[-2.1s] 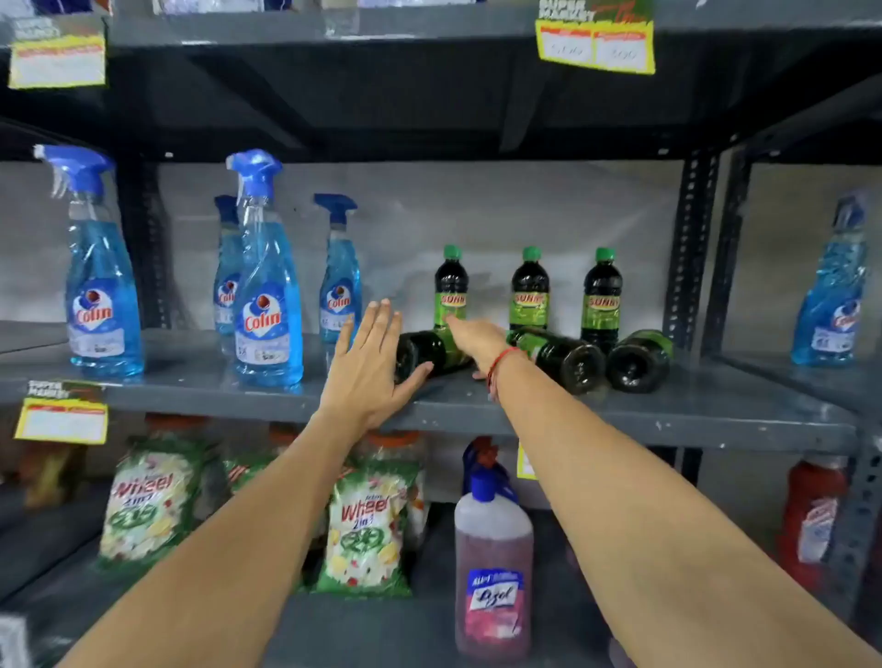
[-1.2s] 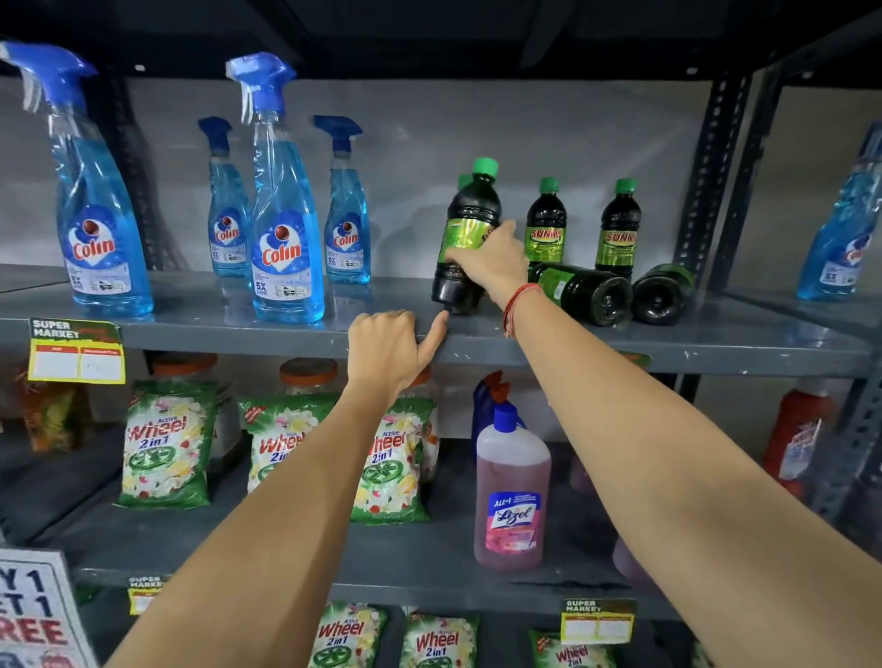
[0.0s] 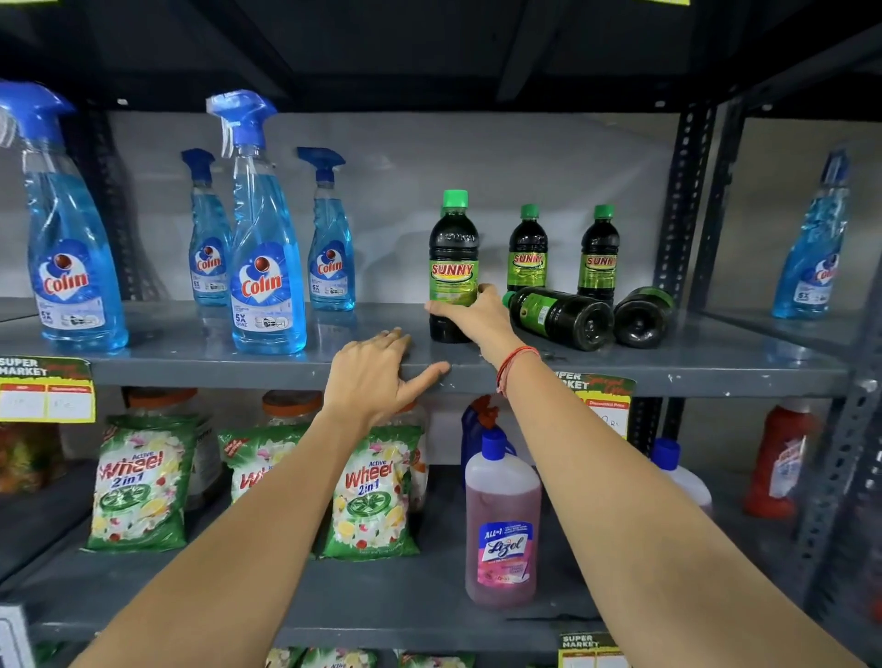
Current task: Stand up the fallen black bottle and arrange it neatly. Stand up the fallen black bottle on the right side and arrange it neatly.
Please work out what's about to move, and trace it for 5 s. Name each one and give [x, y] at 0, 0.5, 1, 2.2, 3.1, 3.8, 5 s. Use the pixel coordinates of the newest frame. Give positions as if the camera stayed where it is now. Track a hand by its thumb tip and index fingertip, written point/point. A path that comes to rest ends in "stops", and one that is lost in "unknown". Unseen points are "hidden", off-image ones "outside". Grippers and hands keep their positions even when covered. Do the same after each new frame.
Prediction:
black Sunny bottle with green cap: [560, 315] [560, 315] [560, 315] [564, 271] [565, 274] [567, 273] [584, 279]
left hand: [444, 360]/[405, 344] [448, 367]/[402, 355] [451, 369]/[405, 349] [581, 348]/[537, 358] [599, 374]/[538, 350] [598, 371]/[534, 349] [603, 375]/[537, 364]
right hand: [423, 306]/[466, 293] [431, 317]/[453, 304] [427, 319]/[456, 304] [532, 291]/[573, 271] [538, 245]/[578, 212] [552, 238]/[576, 229] [581, 226]/[602, 230]

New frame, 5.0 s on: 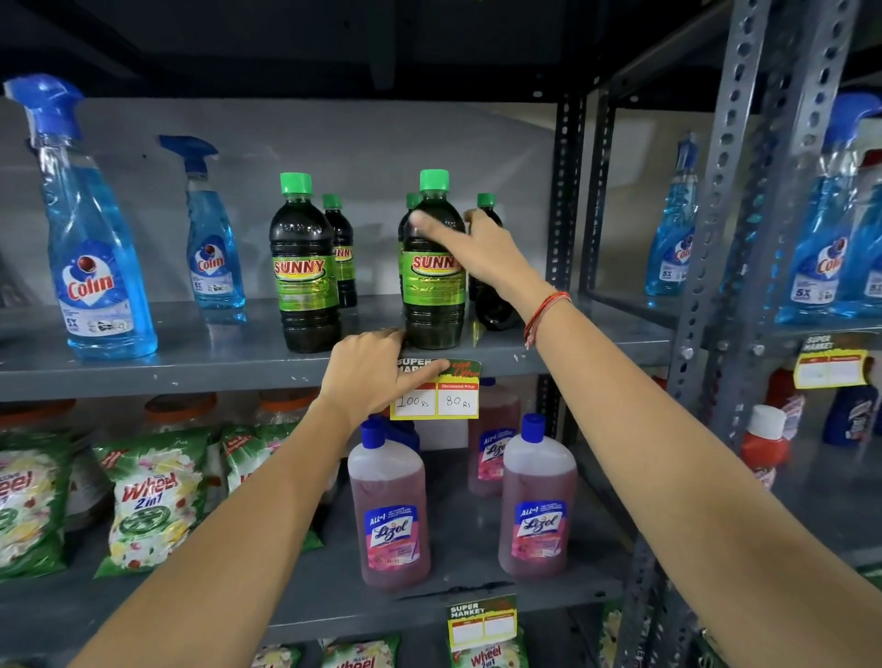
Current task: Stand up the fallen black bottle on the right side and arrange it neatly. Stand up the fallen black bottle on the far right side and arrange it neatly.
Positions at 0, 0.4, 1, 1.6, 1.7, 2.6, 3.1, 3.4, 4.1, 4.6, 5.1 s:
black Sunny bottle with green cap: [495, 306] [495, 306] [517, 300] [531, 258] [528, 257] [521, 259] [527, 261] stops
left hand: [446, 359]/[399, 352] [505, 332]/[484, 323] [529, 345]/[492, 355] [529, 344]/[494, 352] [530, 344]/[494, 354] [531, 345]/[495, 355] [531, 349]/[495, 362] [535, 350]/[497, 364] [538, 332]/[509, 311] [465, 307]/[466, 301] [440, 334]/[418, 292]
right hand: [417, 216]/[455, 219] [512, 235]/[551, 257] [503, 275]/[512, 293] [504, 276]/[544, 254] [504, 289]/[535, 272] [496, 290]/[532, 272] [499, 297]/[541, 276] [505, 298]/[546, 273] [536, 311]/[547, 280] [523, 291]/[532, 272] [438, 302]/[456, 272]

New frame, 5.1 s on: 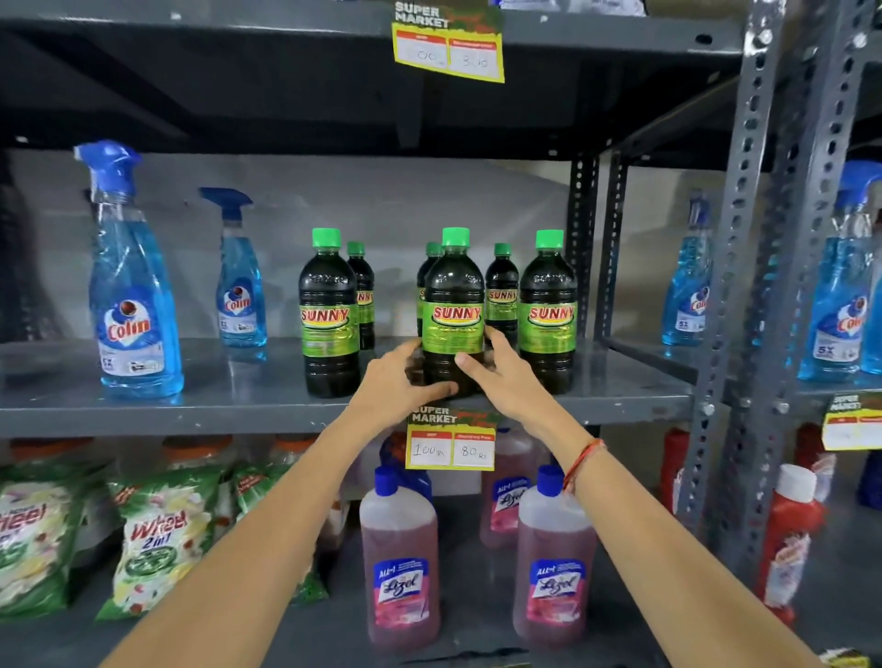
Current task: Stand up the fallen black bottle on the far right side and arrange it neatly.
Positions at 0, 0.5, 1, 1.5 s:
left hand: [457, 383]/[437, 340] [445, 389]/[429, 338] [359, 370]/[336, 337] [338, 390]/[325, 368]
right hand: [457, 351]/[474, 322] [446, 363]/[464, 323] [411, 350]/[422, 326] [315, 365]/[348, 327]

